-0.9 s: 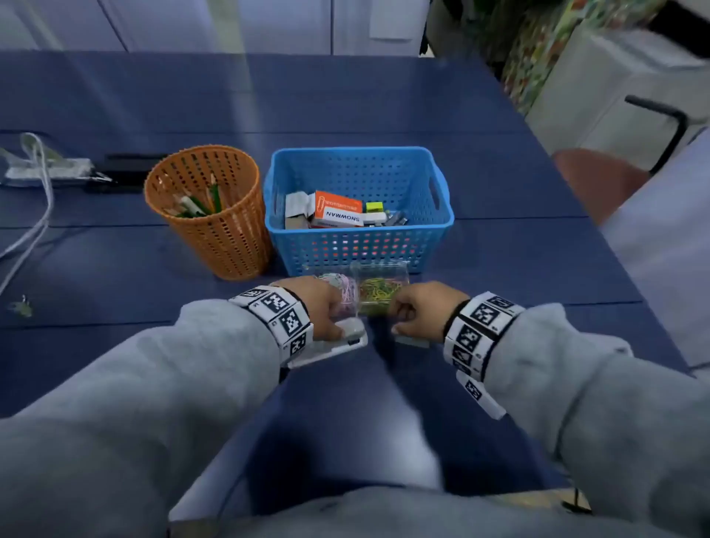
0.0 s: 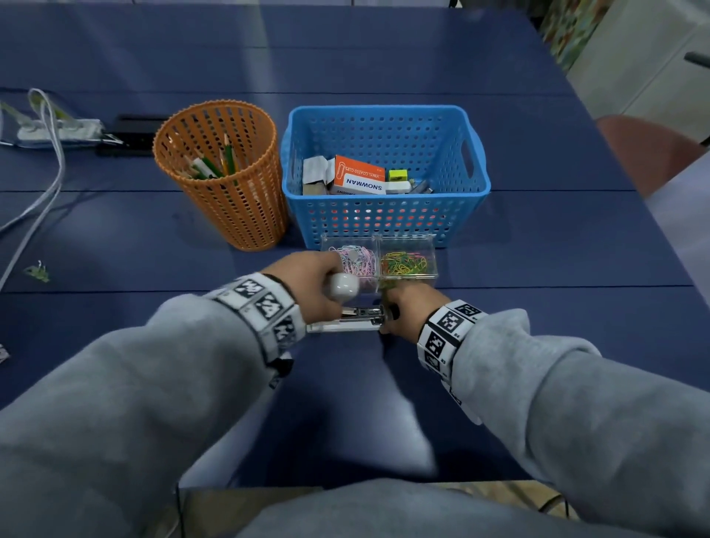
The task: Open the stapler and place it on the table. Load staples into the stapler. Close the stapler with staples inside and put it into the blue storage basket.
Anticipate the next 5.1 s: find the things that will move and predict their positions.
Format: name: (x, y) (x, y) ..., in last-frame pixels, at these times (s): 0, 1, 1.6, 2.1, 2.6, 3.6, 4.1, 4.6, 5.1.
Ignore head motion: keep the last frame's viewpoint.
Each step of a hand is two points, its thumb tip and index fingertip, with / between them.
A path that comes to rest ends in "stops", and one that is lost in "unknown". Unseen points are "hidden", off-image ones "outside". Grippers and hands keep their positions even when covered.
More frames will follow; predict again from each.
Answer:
white stapler: (346, 315) (347, 319) (348, 319) (338, 319) (337, 321) (314, 316) (343, 308) (367, 315) (365, 307)
strip of metal staples: hidden hidden (424, 317) (356, 308) (354, 311) hidden hidden hidden hidden
left hand: (342, 309)/(343, 288) (322, 329)/(333, 307) (322, 327)/(331, 306) (322, 328)/(331, 307) (322, 328)/(333, 309) (256, 323)/(253, 302) (341, 315)/(342, 288) (351, 325)/(359, 303) (352, 322)/(354, 301)
right hand: (381, 328)/(383, 310) (398, 322)/(395, 300) (435, 322)/(438, 322) (367, 309)/(363, 306) (364, 313)/(363, 314) (369, 319)/(369, 304) (371, 322)/(373, 304) (366, 337)/(377, 308) (367, 303)/(376, 312)

